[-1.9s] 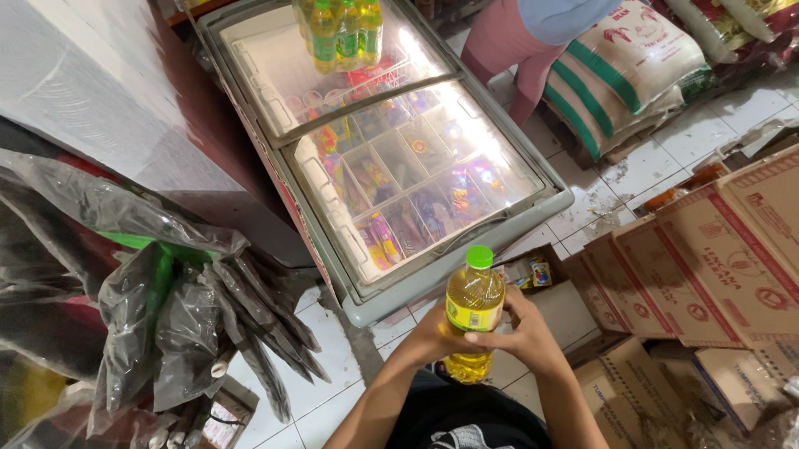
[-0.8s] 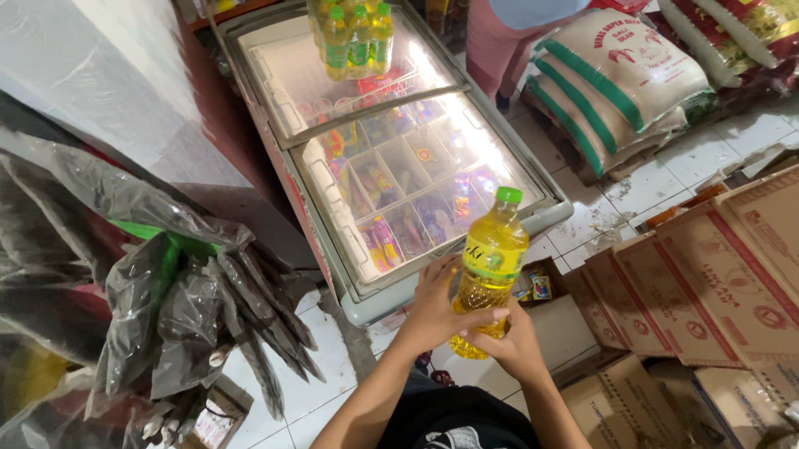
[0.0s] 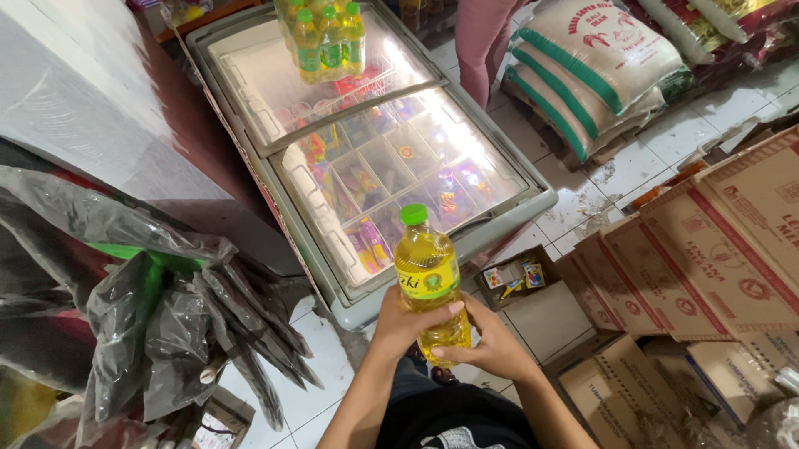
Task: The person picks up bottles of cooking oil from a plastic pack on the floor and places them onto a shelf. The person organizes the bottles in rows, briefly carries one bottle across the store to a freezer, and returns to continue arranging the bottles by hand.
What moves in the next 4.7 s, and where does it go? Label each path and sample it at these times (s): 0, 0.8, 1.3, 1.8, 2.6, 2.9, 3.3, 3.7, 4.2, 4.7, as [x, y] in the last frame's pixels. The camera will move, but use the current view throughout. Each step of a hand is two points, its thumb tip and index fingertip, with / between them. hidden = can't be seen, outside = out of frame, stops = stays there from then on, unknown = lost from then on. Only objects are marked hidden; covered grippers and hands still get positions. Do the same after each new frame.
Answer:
cooking oil bottle with green cap: [431, 287] [384, 299] [378, 421] outside outside outside outside outside hidden hidden
left hand: [455, 309]/[449, 285] [405, 303]/[387, 288] [410, 431]/[377, 410] outside outside outside outside outside unknown
right hand: [436, 353]/[438, 291] [418, 356]/[406, 320] outside/[404, 427] outside outside outside outside outside unknown

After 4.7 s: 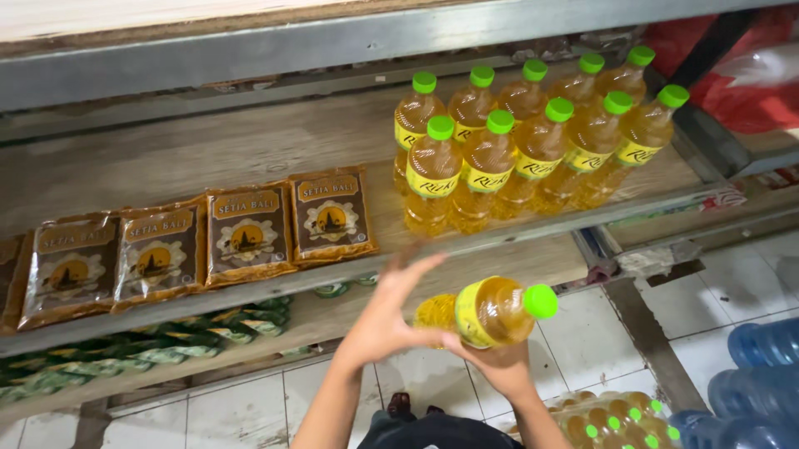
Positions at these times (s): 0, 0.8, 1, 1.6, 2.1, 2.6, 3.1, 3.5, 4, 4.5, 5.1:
cooking oil bottle with green cap: [481, 313] [509, 335] [499, 334] [475, 319] [487, 312] [508, 313] [527, 320] [531, 310] [556, 319] [554, 319] [551, 315]
cooking oil bottle with green cap: [432, 178] [439, 171] [438, 170] [446, 170] [450, 171] [463, 168] [496, 156] [487, 160] [482, 165] stops
cooking oil bottle with green cap: [484, 173] [484, 173] [484, 173] [484, 173] [484, 173] [514, 164] [549, 167] [542, 163] [536, 163] stops
left hand: [450, 339]/[437, 255] [448, 212]/[414, 180] [447, 213]/[413, 183] [450, 211]/[420, 175] [457, 211]/[430, 179] [472, 207]/[446, 179] [500, 199]/[469, 168] [490, 203]/[457, 171] [511, 221]/[538, 192] [508, 218]/[528, 192] [499, 260]/[503, 233]
right hand: [449, 344]/[463, 315] [475, 361]/[489, 336] [468, 360]/[482, 334] [452, 348]/[465, 312] [465, 337]/[476, 305] [482, 337]/[497, 307] [499, 340]/[517, 313] [500, 330]/[517, 305] [520, 338]/[541, 312] [519, 343]/[539, 314] [516, 343]/[532, 310]

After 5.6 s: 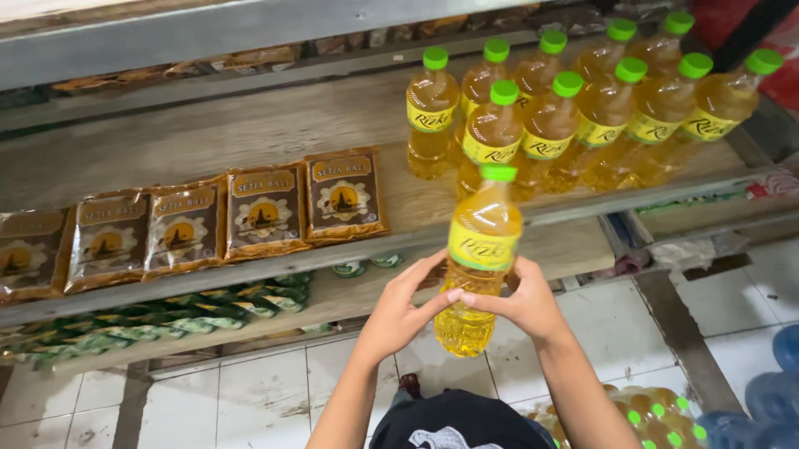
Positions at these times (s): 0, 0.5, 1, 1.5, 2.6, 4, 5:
cooking oil bottle with green cap: [479, 259] [413, 219] [433, 159] [430, 151] [431, 152] [454, 154] [454, 154]
cooking oil bottle with green cap: [544, 138] [544, 138] [544, 138] [544, 138] [542, 134] [571, 135] [571, 135]
cooking oil bottle with green cap: [598, 128] [598, 128] [598, 128] [598, 128] [598, 128] [609, 127] [640, 124]
left hand: [456, 297]/[449, 252] [439, 248]/[400, 205] [452, 183]/[407, 166] [449, 180]/[400, 159] [452, 187]/[412, 164] [572, 194]/[599, 154] [606, 211]/[631, 168]
right hand: [464, 302]/[464, 262] [444, 265]/[461, 207] [479, 267]/[479, 238] [484, 233]/[498, 211] [512, 175]/[560, 158] [577, 181]/[605, 152] [640, 160]/[695, 132]

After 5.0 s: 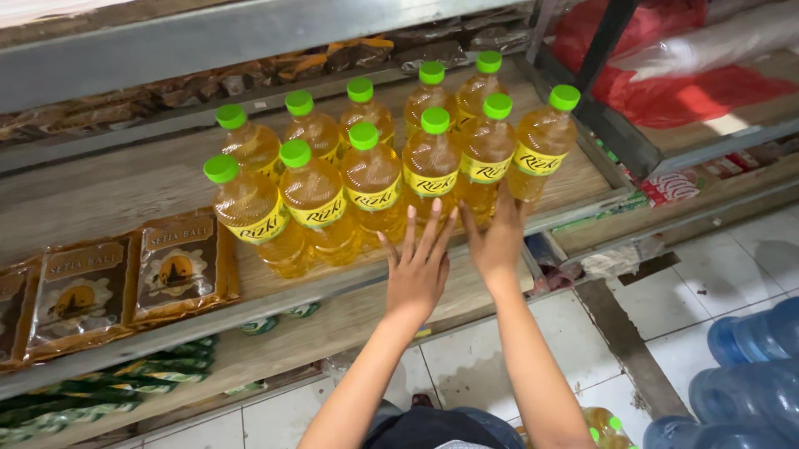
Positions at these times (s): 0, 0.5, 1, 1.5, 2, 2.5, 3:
left hand: [443, 259]/[451, 215] [445, 262]/[446, 212] [431, 266]/[421, 223] [317, 351]/[256, 320] outside outside [53, 430]/outside
right hand: [462, 204]/[503, 173] [510, 197]/[553, 181] [518, 192]/[560, 170] [311, 344]/[296, 318] outside/[154, 396] outside [106, 351]/[93, 297]

